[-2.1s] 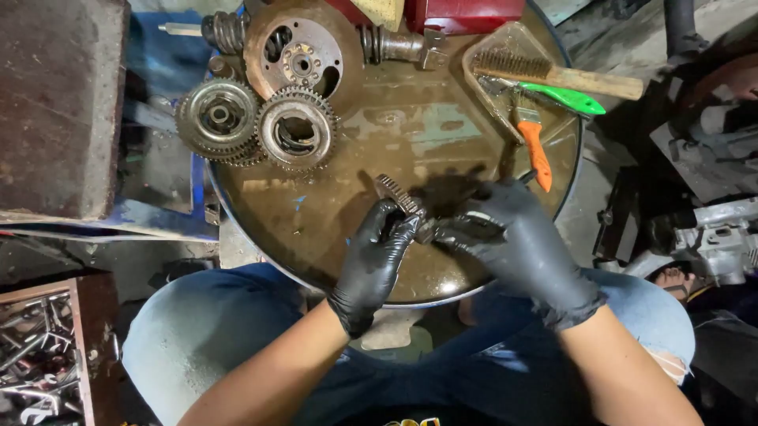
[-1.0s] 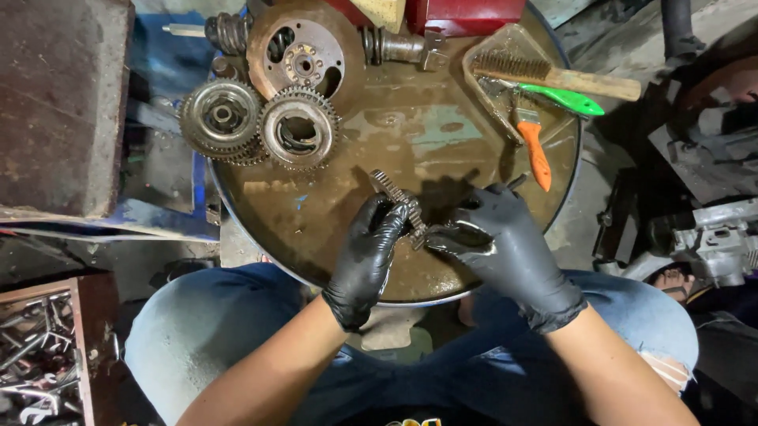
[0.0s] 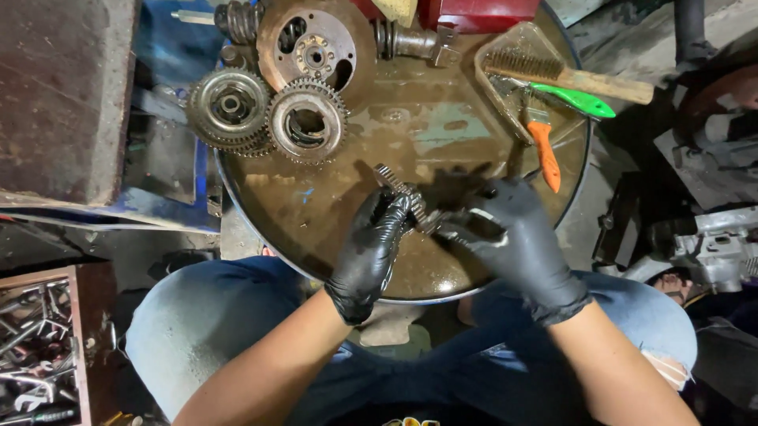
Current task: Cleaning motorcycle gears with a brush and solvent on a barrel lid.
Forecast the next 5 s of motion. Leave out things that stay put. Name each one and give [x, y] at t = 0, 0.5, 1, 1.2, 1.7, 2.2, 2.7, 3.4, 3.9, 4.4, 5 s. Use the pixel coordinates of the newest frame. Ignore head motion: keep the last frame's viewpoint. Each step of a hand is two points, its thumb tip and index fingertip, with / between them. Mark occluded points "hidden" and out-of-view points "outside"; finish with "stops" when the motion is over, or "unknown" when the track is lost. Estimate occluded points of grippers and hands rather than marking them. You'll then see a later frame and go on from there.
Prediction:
steel spur gear: [404, 198] [404, 197] [403, 197] [404, 198] [407, 202] [409, 201] [412, 201] [414, 206] stops
thin black-handled wire brush: [481, 198] [480, 197] [477, 196] [481, 196] [481, 201] [495, 198] [492, 201] [495, 199] [499, 204] [487, 209] [486, 204]
left hand: [413, 195]/[413, 190] [409, 195]/[410, 191] [406, 194]/[405, 186] [411, 193]/[411, 187] [414, 204]/[408, 201] [429, 207]/[420, 204] [435, 211]/[426, 208] [433, 211]/[426, 217] [438, 217]/[431, 218] stops
right hand: [443, 223]/[453, 215] [432, 227]/[448, 221] [445, 215]/[464, 226] [426, 200]/[456, 215] [441, 227]/[463, 218] [461, 218]/[478, 213] [457, 232]/[465, 203] [463, 219]/[474, 195] [468, 233]/[472, 202] [453, 240]/[466, 217] [458, 232]/[461, 210]

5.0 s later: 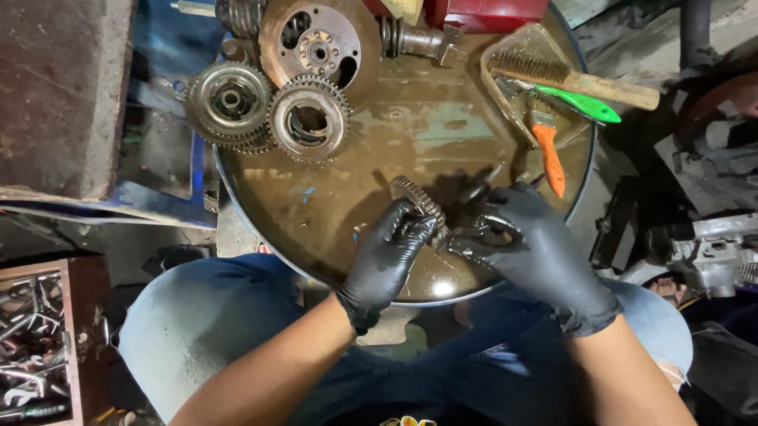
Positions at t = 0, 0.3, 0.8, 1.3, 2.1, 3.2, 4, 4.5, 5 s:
thin black-handled wire brush: [490, 208] [488, 212] [497, 203] [504, 196] [497, 205] [516, 194] [504, 213] [491, 215] [499, 206]
right hand: [461, 236]/[464, 213] [449, 247]/[460, 230] [461, 227]/[468, 210] [466, 220]/[481, 211] [452, 225]/[472, 220] [475, 219]/[494, 206] [444, 239]/[473, 232] [442, 250]/[461, 235] [451, 237]/[469, 217]

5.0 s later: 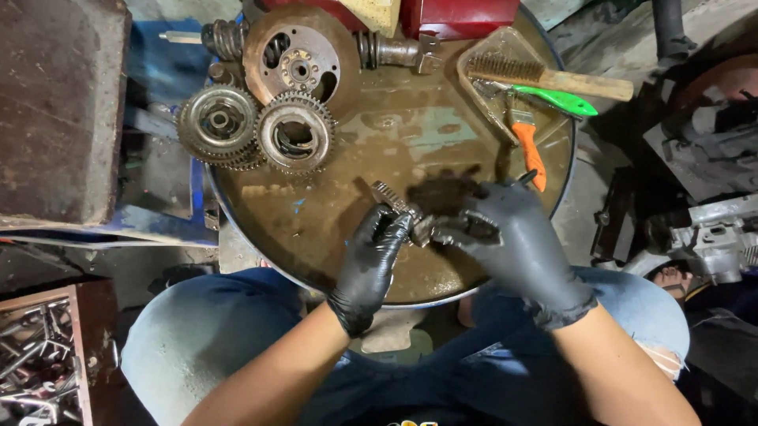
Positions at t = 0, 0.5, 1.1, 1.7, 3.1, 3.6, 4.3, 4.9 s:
thin black-handled wire brush: [476, 202] [486, 197] [474, 201] [575, 148] [529, 103] [548, 124] stops
orange-handled paintbrush: [525, 142] [525, 142] [525, 142] [525, 142] [525, 142] [525, 142] [563, 107] [570, 115]
left hand: [412, 212]/[408, 220] [407, 208]/[406, 214] [410, 211]/[406, 217] [403, 214]/[411, 220] [409, 212]/[406, 218] [412, 210]/[410, 213] [403, 213]/[409, 221] [393, 215]/[407, 207]
right hand: [432, 236]/[449, 215] [421, 227]/[448, 222] [420, 225]/[431, 213] [578, 170]/[568, 153] [530, 110]/[541, 114] [551, 164]/[557, 151] [567, 93]/[563, 96] [552, 109]/[547, 115]

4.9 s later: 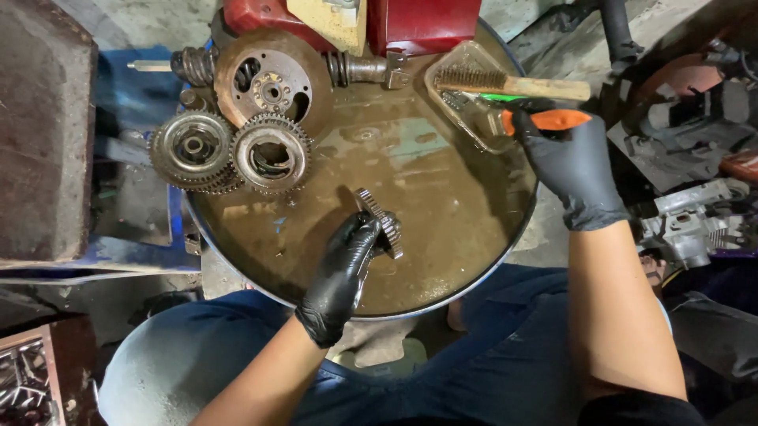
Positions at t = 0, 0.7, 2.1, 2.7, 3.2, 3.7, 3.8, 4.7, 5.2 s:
steel spur gear: [379, 222] [379, 221] [378, 222] [379, 221] [377, 219] [375, 219] [376, 215] [356, 205] [361, 209]
orange-handled paintbrush: [531, 121] [574, 91] [525, 114] [538, 116] [464, 188] [459, 194] [453, 207] [429, 219] [443, 202]
left hand: [374, 225]/[387, 216] [370, 220]/[390, 214] [376, 222]/[391, 215] [390, 220]/[385, 216] [389, 224]/[389, 222] [379, 216]/[382, 223] [378, 219]/[378, 212] [348, 204]/[356, 190] [345, 202]/[356, 184]
right hand: [517, 115]/[513, 120] [584, 76]/[558, 112] [517, 104]/[509, 114] [506, 138]/[517, 124] [459, 178]/[462, 177] [462, 175]/[473, 175] [456, 177]/[467, 177] [437, 208]/[428, 214] [449, 204]/[438, 210]

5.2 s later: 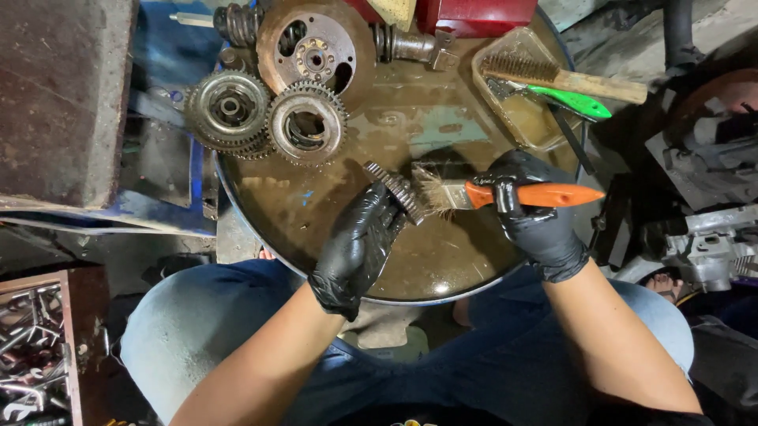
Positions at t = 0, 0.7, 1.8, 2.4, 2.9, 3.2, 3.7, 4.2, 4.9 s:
steel spur gear: [396, 193] [391, 190] [385, 187] [410, 203] [420, 213] [418, 214] [425, 219] [432, 223] [432, 225]
orange-handled paintbrush: [507, 194] [505, 214] [492, 210] [519, 176] [527, 166] [528, 172] [531, 165] [541, 157] [555, 153]
left hand: [382, 184]/[393, 167] [366, 187]/[378, 172] [375, 182]/[384, 178] [418, 207]/[420, 209] [436, 227]/[433, 223] [444, 231]/[439, 231] [454, 242]/[445, 231] [455, 246]/[445, 236] [449, 250]/[441, 237]
right hand: [492, 198]/[477, 203] [495, 199]/[483, 204] [483, 191]/[472, 189] [518, 154]/[508, 150] [540, 135]/[526, 150] [543, 144]/[530, 157] [547, 139]/[535, 153] [551, 132]/[539, 145] [561, 131]/[533, 127]

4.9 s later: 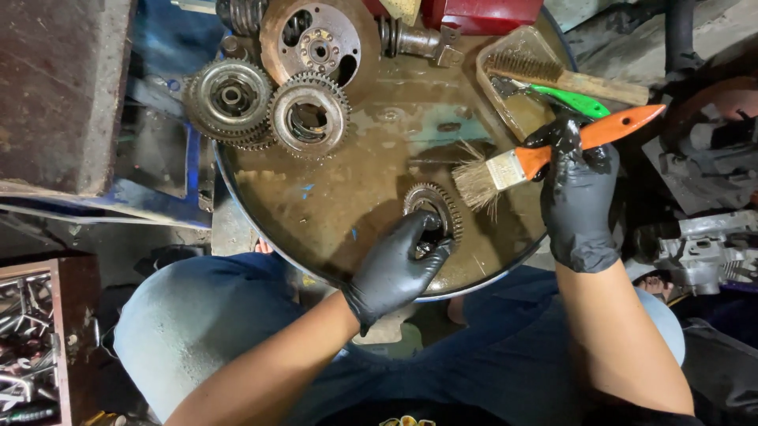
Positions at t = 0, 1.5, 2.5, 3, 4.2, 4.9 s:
steel spur gear: [432, 219] [413, 201] [406, 207] [407, 192] [409, 150] [394, 157]
orange-handled paintbrush: [555, 150] [514, 155] [509, 170] [544, 175] [502, 200] [498, 188]
left hand: [449, 244]/[441, 231] [406, 196]/[405, 200] [391, 188]/[400, 194] [389, 191]/[396, 178] [385, 165]/[385, 141] [370, 168]/[373, 144]
right hand: [563, 128]/[535, 123] [516, 135]/[513, 138] [514, 149]/[504, 150] [562, 163]/[535, 157] [494, 193]/[489, 188] [486, 187]/[478, 171]

